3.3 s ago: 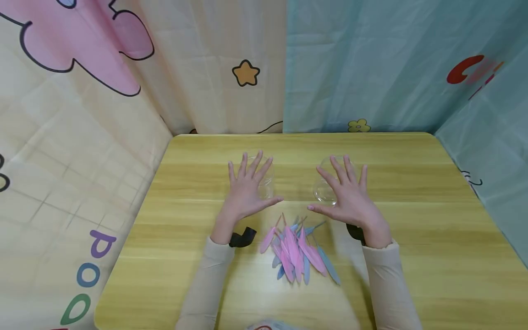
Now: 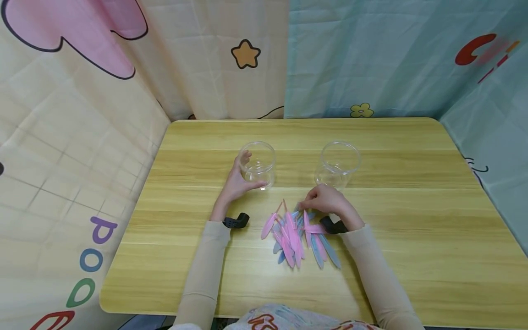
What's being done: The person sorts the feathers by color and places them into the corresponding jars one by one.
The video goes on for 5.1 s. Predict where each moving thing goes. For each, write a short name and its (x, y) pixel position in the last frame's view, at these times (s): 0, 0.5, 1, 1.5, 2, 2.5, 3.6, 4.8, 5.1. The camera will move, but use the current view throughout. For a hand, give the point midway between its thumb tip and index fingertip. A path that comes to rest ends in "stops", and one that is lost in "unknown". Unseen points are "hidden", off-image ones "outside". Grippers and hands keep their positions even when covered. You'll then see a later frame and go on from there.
pink feather: (307, 227) (297, 203) (275, 161) (262, 163) (261, 173) (261, 173) (261, 173) hidden hidden
pink feather: (318, 229) (318, 229) (318, 229) (318, 229) (318, 229) hidden (299, 209) (263, 161) (260, 176)
right hand: (303, 209) (298, 184) (289, 140) (270, 141) (289, 185) (304, 239) (292, 200) (264, 145) (273, 152)

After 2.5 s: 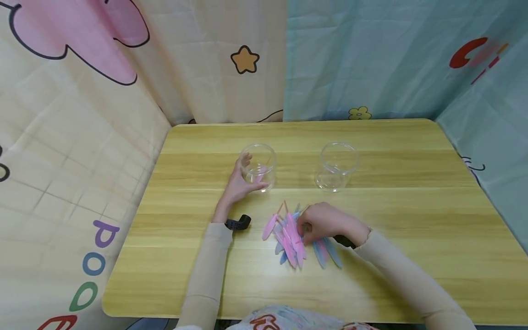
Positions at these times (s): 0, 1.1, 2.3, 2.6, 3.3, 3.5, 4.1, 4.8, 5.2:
pink feather: hidden (299, 208) (263, 163) (260, 177) stops
pink feather: (293, 233) (293, 233) (293, 233) (293, 233) (293, 233) (293, 233) (291, 234) (294, 230) (282, 202)
right hand: (304, 239) (292, 201) (263, 147) (273, 153) (284, 202) (287, 209) (286, 214) (285, 205) (277, 177)

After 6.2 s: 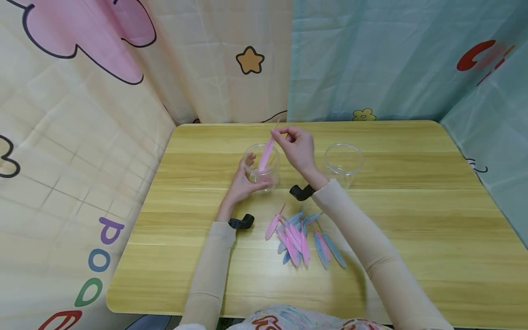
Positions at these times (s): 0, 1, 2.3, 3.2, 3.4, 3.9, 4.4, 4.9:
pink feather: (266, 156) (263, 171) stops
pink feather: (305, 249) (305, 249) (303, 250) (309, 241) (311, 240) (312, 242) (314, 238) (298, 203)
right hand: (271, 133) (288, 198) (303, 228) (308, 222) (310, 221) (310, 225) (306, 227) (300, 185)

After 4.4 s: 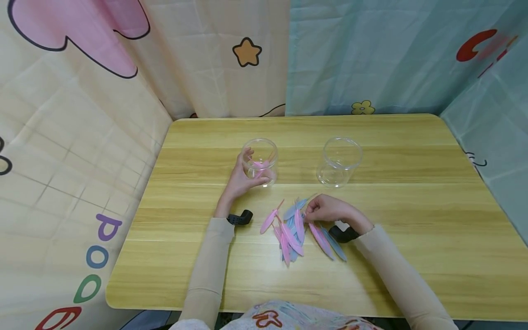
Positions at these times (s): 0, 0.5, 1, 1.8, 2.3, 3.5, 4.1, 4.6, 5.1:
pink feather: (314, 232) (298, 197) (275, 150) (262, 166) (262, 166) (262, 166) (262, 166) (262, 166) hidden
pink feather: (299, 227) (299, 227) (299, 227) (299, 227) (299, 227) (300, 225) (296, 208) (280, 172) (270, 151)
right hand: (306, 222) (300, 179) (287, 133) (274, 148) (293, 189) (297, 209) (296, 193) (283, 157) (279, 133)

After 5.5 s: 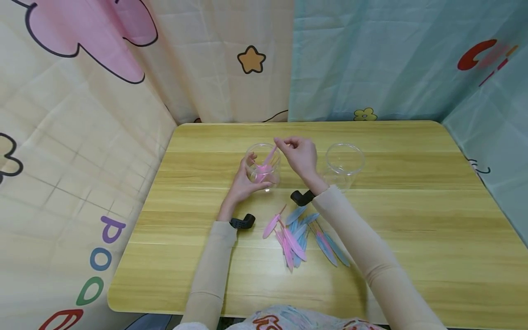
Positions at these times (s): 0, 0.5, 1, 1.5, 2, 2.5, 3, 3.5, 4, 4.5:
pink feather: (268, 159) (266, 169) (266, 169) (266, 169) (266, 169) (266, 169) (266, 169) (266, 169) hidden hidden
pink feather: (326, 245) (326, 245) (326, 245) (326, 245) (326, 245) (326, 243) (325, 236) (302, 188) (273, 159) (266, 172)
right hand: (275, 142) (281, 150) (302, 191) (316, 226) (314, 228) (313, 228) (317, 219) (305, 169) (283, 137) (278, 152)

